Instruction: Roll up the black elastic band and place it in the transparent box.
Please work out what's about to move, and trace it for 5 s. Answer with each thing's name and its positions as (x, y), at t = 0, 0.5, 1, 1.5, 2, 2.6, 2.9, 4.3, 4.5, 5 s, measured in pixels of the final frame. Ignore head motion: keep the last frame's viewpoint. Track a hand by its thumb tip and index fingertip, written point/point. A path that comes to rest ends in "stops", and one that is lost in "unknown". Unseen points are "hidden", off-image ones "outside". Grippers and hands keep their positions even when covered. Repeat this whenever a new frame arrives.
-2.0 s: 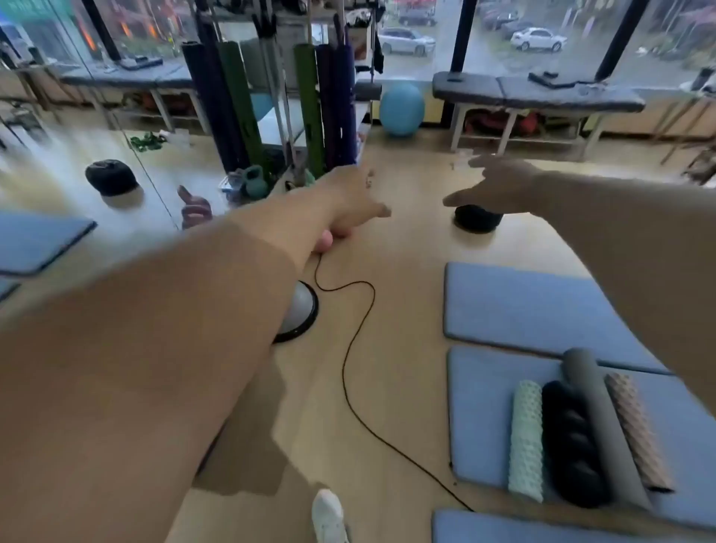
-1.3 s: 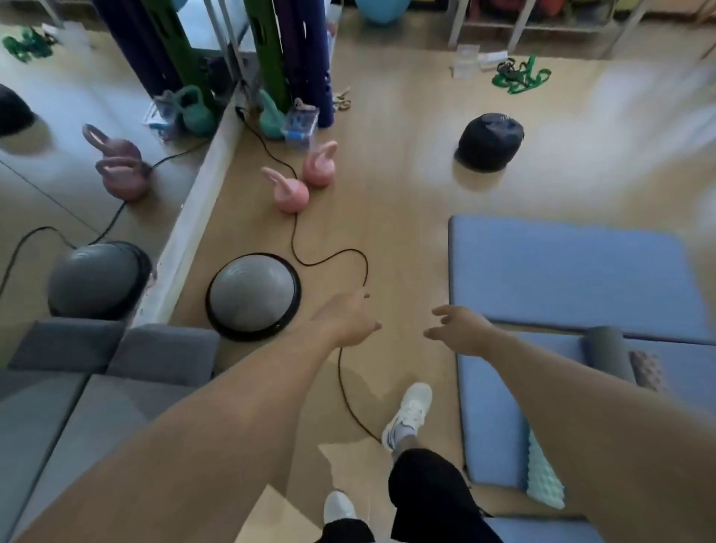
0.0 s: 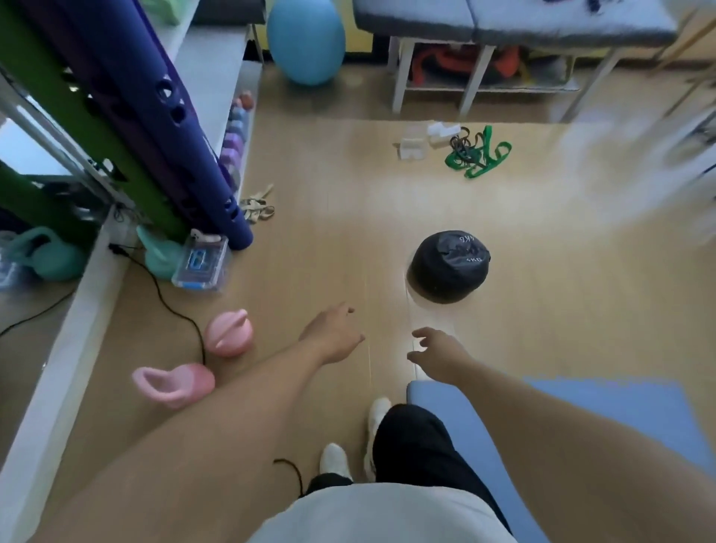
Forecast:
transparent box with white label: (443, 134) (443, 134) (443, 134) (443, 134) (443, 134) (443, 134) (443, 134) (441, 132) (433, 133) (432, 152)
left hand: (364, 332)/(350, 309) (409, 167)/(395, 158) (446, 93)/(435, 89) (440, 40)/(429, 41) (451, 34)/(441, 38) (462, 18)/(452, 22) (454, 34)/(446, 39) (418, 155)/(416, 149) (417, 158)/(415, 155) (412, 159)/(411, 159)
right hand: (409, 355)/(415, 334) (451, 179)/(461, 184) (469, 101)/(479, 109) (474, 47)/(477, 53) (480, 42)/(480, 48) (488, 28)/(484, 35) (475, 42)/(473, 48) (447, 137)/(445, 139) (439, 140)/(436, 144) (431, 158)/(424, 157)

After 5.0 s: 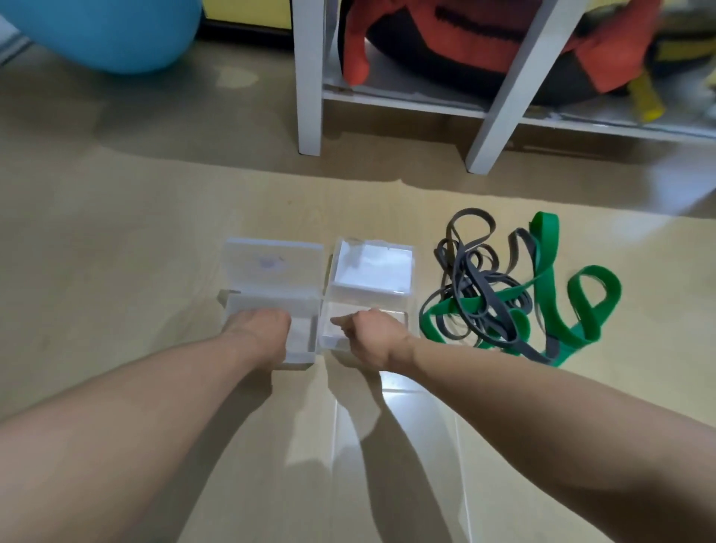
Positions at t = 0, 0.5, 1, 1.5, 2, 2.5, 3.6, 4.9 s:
wide black elastic band: (479, 291) (482, 286) (416, 324) (525, 129) (546, 208) (577, 185) (370, 393) (398, 465)
transparent box with small sticker: (272, 300) (245, 336) stops
tangle of green and thin black bands: (543, 297) (543, 297) (543, 297) (510, 342) (536, 333) (542, 353) (597, 429) (597, 429)
left hand: (274, 340)/(282, 329) (348, 333)/(366, 313) (411, 345)/(413, 252) unknown
right hand: (352, 337)/(336, 320) (490, 329)/(504, 300) (425, 373)/(426, 368) (401, 358)/(452, 237) outside outside (383, 497)/(411, 522) (469, 515)/(433, 422)

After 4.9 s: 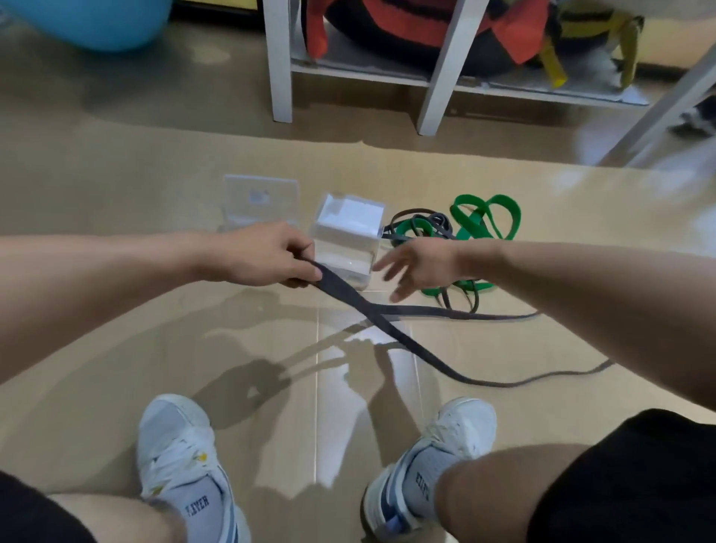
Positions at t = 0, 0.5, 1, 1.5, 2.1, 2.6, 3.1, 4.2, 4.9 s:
wide black elastic band: (356, 300) (322, 266) (314, 256) (307, 240) (306, 238) (324, 246) (314, 238) (331, 247) (326, 233)
left hand: (320, 273)/(302, 281) (305, 259)/(302, 253) (294, 252)/(299, 255) (294, 234)/(304, 240) (293, 238)/(303, 245) (315, 244)/(320, 250) (303, 235)/(316, 243) (322, 253)/(320, 251) (308, 238)/(319, 237)
right hand: (394, 303)/(376, 268) (312, 284)/(317, 285) (303, 270)/(302, 240) (298, 260)/(299, 232) (294, 251)/(297, 230) (295, 254)/(294, 229) (284, 253)/(291, 231) (303, 260)/(305, 238) (302, 244)/(297, 214)

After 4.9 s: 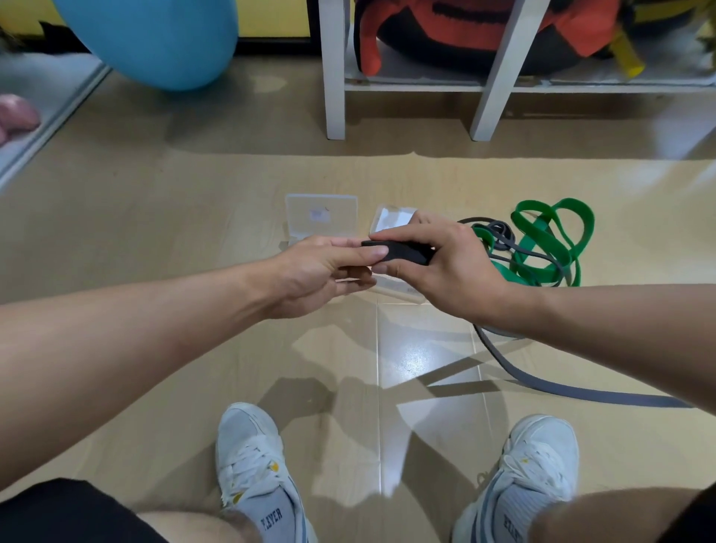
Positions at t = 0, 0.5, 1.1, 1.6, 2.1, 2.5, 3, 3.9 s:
wide black elastic band: (401, 252) (402, 259) (390, 255) (389, 269) (395, 262) (379, 272) (380, 288) (391, 254)
left hand: (385, 258)/(392, 256) (389, 260)/(395, 264) (375, 257)/(397, 266) (381, 270)/(399, 279) (386, 279)/(396, 272) (386, 293)/(389, 271) (376, 311)/(382, 296) (385, 251)/(398, 263)
right hand: (377, 264)/(371, 234) (377, 272)/(370, 246) (372, 272)/(376, 230) (377, 279)/(401, 266) (381, 280)/(391, 248) (374, 294)/(389, 272) (380, 301)/(386, 297) (389, 274)/(389, 240)

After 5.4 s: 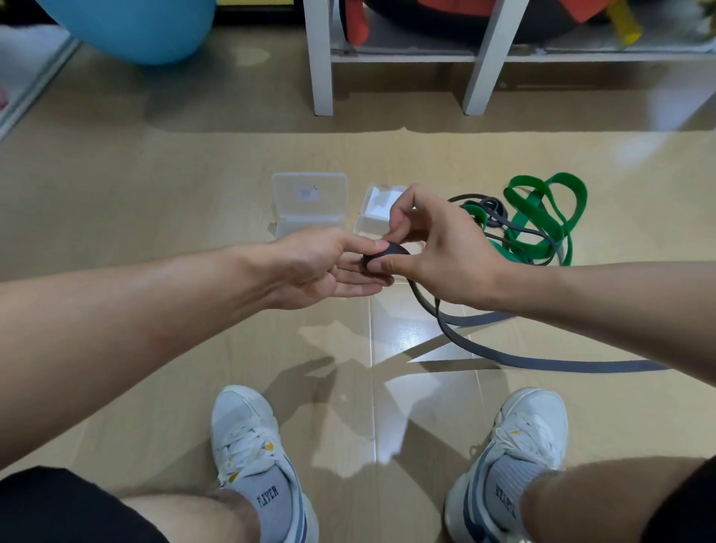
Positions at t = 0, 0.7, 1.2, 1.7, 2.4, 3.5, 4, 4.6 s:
wide black elastic band: (387, 254) (385, 262) (393, 251) (392, 253) (398, 261) (383, 241) (382, 239) (375, 249)
left hand: (385, 251)/(394, 262) (397, 262)/(394, 268) (389, 252)/(395, 261) (389, 254)/(384, 262) (406, 261)/(396, 271) (399, 229)/(395, 250) (387, 231)/(396, 251) (392, 235)/(395, 265)
right hand: (372, 268)/(396, 231) (369, 273)/(379, 230) (373, 263)/(380, 250) (367, 268)/(372, 250) (377, 269)/(383, 261) (364, 257)/(377, 235) (365, 252)/(369, 236) (367, 263)/(371, 243)

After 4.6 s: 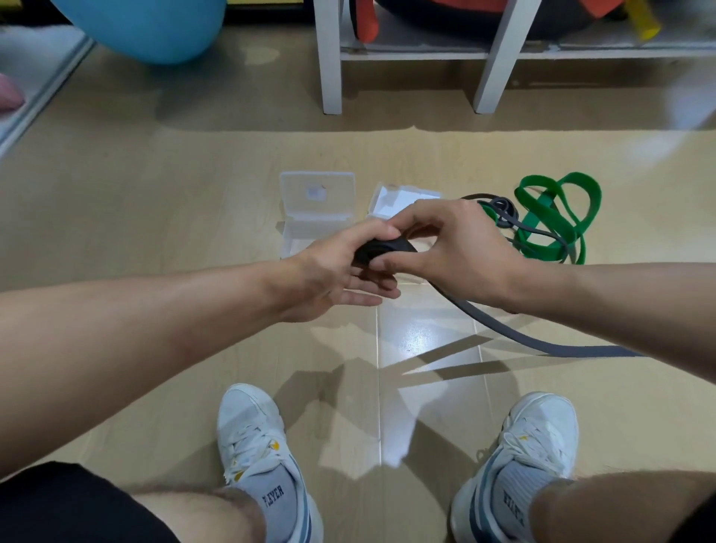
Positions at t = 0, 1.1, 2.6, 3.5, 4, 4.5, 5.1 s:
wide black elastic band: (384, 250) (387, 253) (396, 244) (389, 248) (377, 243) (390, 273) (385, 264)
left hand: (401, 235)/(404, 266) (395, 234)/(402, 261) (408, 235)/(413, 253) (408, 230)/(413, 258) (387, 222)/(395, 255) (385, 274)/(389, 266) (377, 268)/(380, 261)
right hand: (375, 263)/(379, 244) (382, 260)/(390, 251) (371, 251)/(385, 236) (383, 256)/(381, 244) (377, 243)/(389, 232) (397, 267)/(396, 268) (407, 257)/(406, 245)

